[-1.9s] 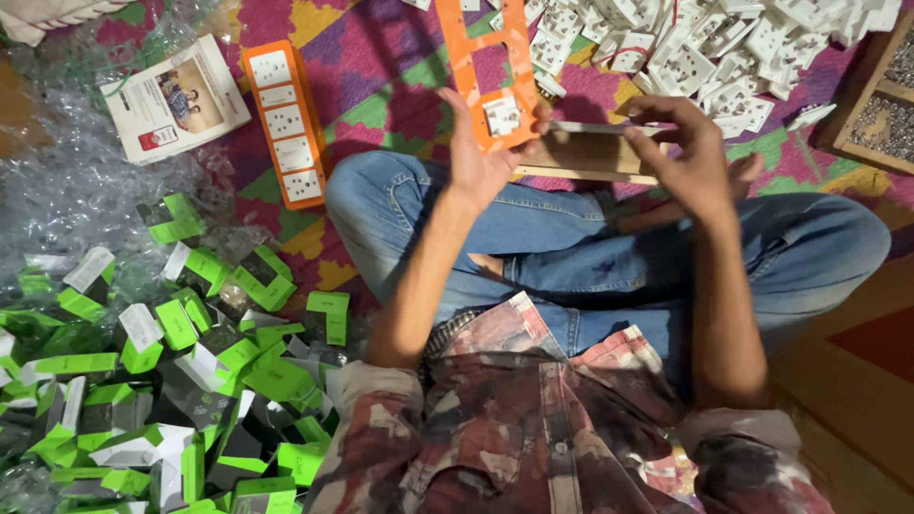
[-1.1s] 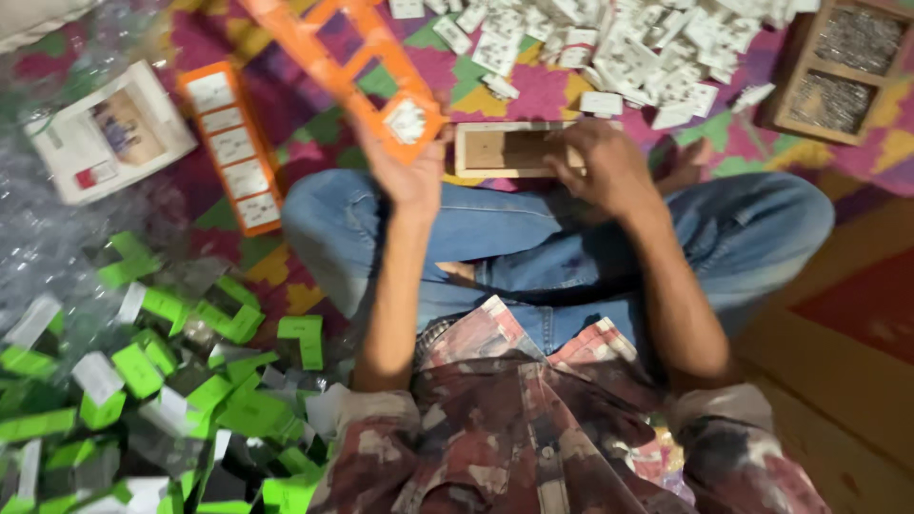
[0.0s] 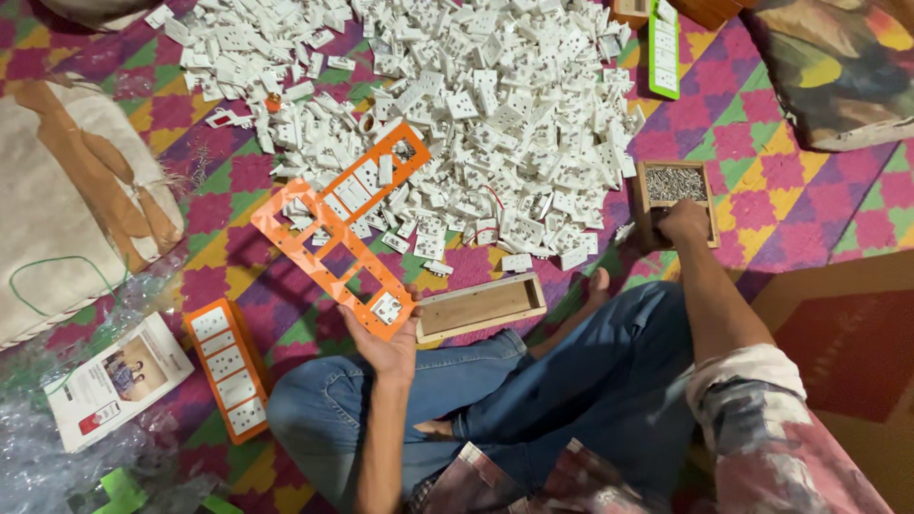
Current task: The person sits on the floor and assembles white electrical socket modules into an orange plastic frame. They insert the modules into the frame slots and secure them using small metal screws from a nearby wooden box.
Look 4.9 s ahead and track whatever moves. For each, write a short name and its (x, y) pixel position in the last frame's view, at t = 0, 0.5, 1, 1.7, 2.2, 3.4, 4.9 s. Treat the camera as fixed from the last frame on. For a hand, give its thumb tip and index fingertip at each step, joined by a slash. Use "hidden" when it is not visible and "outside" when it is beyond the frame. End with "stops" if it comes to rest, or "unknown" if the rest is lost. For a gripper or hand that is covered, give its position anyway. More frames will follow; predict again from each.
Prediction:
orange plastic frame with one white socket: (334, 260) (347, 255) (357, 250) (405, 273) (423, 252) (406, 250) (399, 253)
left hand: (339, 312)/(378, 280) (346, 304)/(393, 271) (357, 303)/(394, 274) (392, 321)/(420, 304) (407, 314)/(419, 301) (397, 296)/(429, 282) (393, 298)/(427, 284)
right hand: (656, 222)/(674, 219) (646, 220)/(660, 219) (653, 176)/(662, 173) (455, 319)/(451, 310) (453, 312)/(453, 307) (461, 316)/(450, 297) (450, 312)/(445, 295)

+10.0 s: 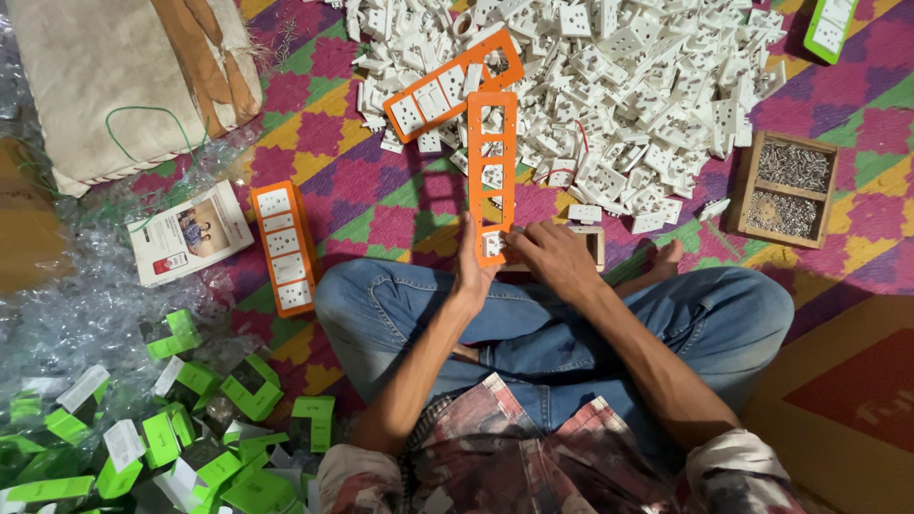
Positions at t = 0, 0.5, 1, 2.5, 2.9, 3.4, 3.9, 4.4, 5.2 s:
orange plastic frame with one white socket: (491, 177) (485, 177) (460, 178) (470, 179) (462, 175) (449, 178) stops
left hand: (463, 218)/(492, 211) (456, 215)/(504, 220) (435, 217)/(484, 207) (441, 216)/(485, 210) (439, 216)/(483, 210) (431, 219)/(476, 208) (428, 218)/(466, 206) (426, 221)/(474, 213) (428, 221)/(476, 214)
right hand: (521, 255)/(514, 238) (511, 247)/(507, 234) (502, 251)/(495, 229) (502, 249)/(505, 233) (500, 252)/(501, 240) (494, 261)/(491, 233) (500, 255)/(499, 229) (498, 252)/(500, 234) (495, 258)/(492, 233)

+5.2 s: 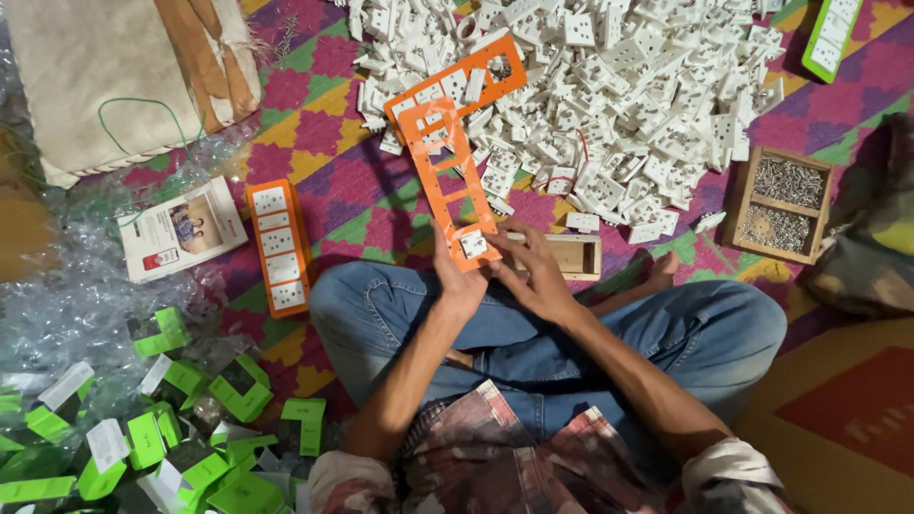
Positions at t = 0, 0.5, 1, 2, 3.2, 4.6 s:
orange plastic frame with one white socket: (448, 184) (447, 181) (443, 188) (452, 187) (453, 190) (485, 195)
left hand: (430, 225)/(478, 219) (428, 226)/(475, 218) (424, 226)/(475, 224) (432, 229)/(484, 218) (427, 237)/(486, 229) (490, 250)/(484, 241)
right hand: (497, 264)/(495, 239) (499, 261)/(497, 236) (492, 278)/(490, 239) (684, 486)/(631, 432) (493, 276)/(495, 232) (528, 256)/(524, 236)

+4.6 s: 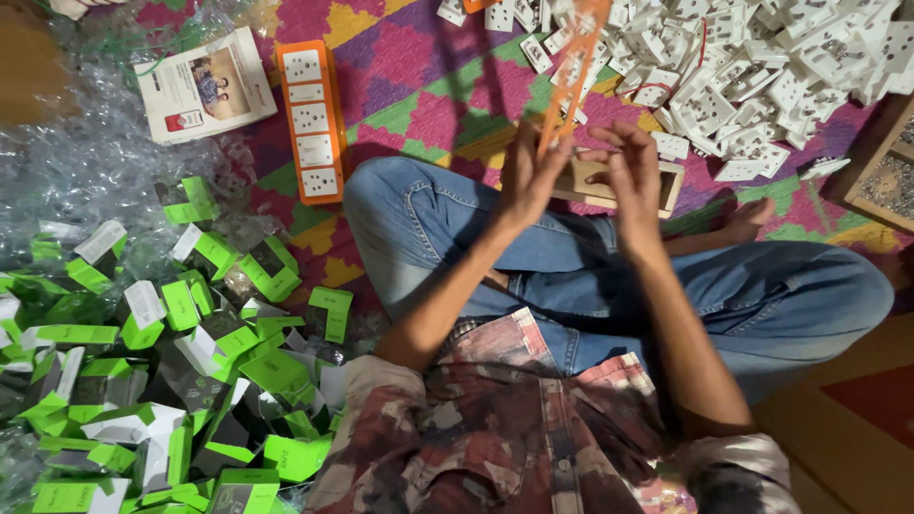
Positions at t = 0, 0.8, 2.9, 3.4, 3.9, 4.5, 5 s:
orange plastic frame with one white socket: (574, 64) (677, 108) (588, 101) (584, 98) (583, 104) (585, 104) (597, 108)
left hand: (565, 141)/(557, 127) (593, 176)/(569, 100) (580, 180)/(571, 144) (579, 175)/(568, 151) (578, 176)/(566, 154) (580, 177)/(567, 155) (585, 178)/(575, 158)
right hand: (613, 156)/(613, 128) (666, 131)/(646, 119) unknown

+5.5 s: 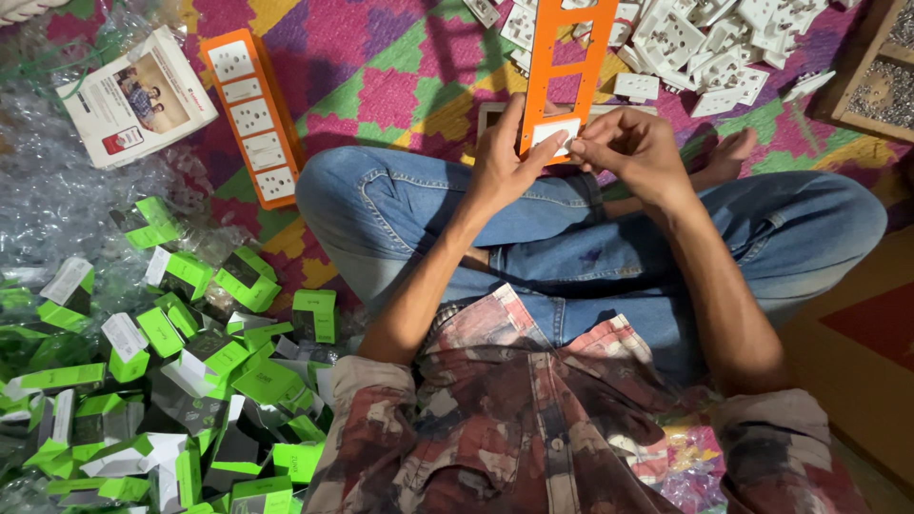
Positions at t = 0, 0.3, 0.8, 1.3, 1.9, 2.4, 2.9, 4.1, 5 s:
orange plastic frame with one white socket: (567, 50) (561, 48) (565, 44) (565, 43) (551, 88) (549, 152) (477, 109) (490, 127) (500, 125)
left hand: (562, 133)/(550, 113) (560, 131)/(548, 111) (573, 144)/(545, 86) (578, 166)/(581, 110) (584, 196)/(607, 155) (582, 199)/(625, 170) (495, 143)/(488, 75) (404, 83)/(495, 66) (423, 73)/(508, 54)
right hand: (581, 145)/(586, 136) (581, 145)/(584, 117) (584, 142)/(584, 132) (603, 127)/(597, 125) (612, 137)/(605, 142) (614, 156)/(605, 157) outside (906, 65)/outside outside

